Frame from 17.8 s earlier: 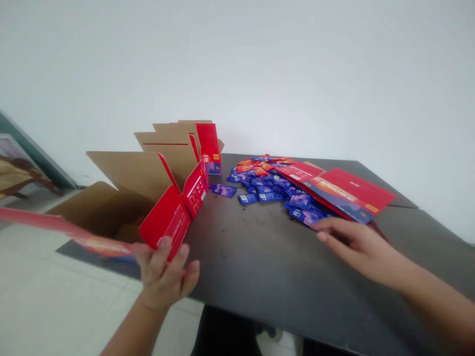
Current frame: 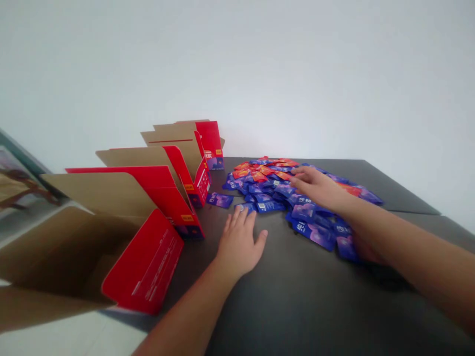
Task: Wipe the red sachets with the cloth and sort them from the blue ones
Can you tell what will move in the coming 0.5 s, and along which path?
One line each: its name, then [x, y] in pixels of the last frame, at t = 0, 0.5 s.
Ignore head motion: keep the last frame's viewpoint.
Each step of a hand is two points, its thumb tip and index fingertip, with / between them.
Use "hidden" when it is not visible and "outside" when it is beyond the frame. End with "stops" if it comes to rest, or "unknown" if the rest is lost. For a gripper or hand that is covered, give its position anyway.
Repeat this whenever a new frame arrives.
left hand: [263, 234]/[254, 215] [259, 225]/[251, 206]
right hand: [290, 181]/[288, 174] [253, 159]/[254, 154]

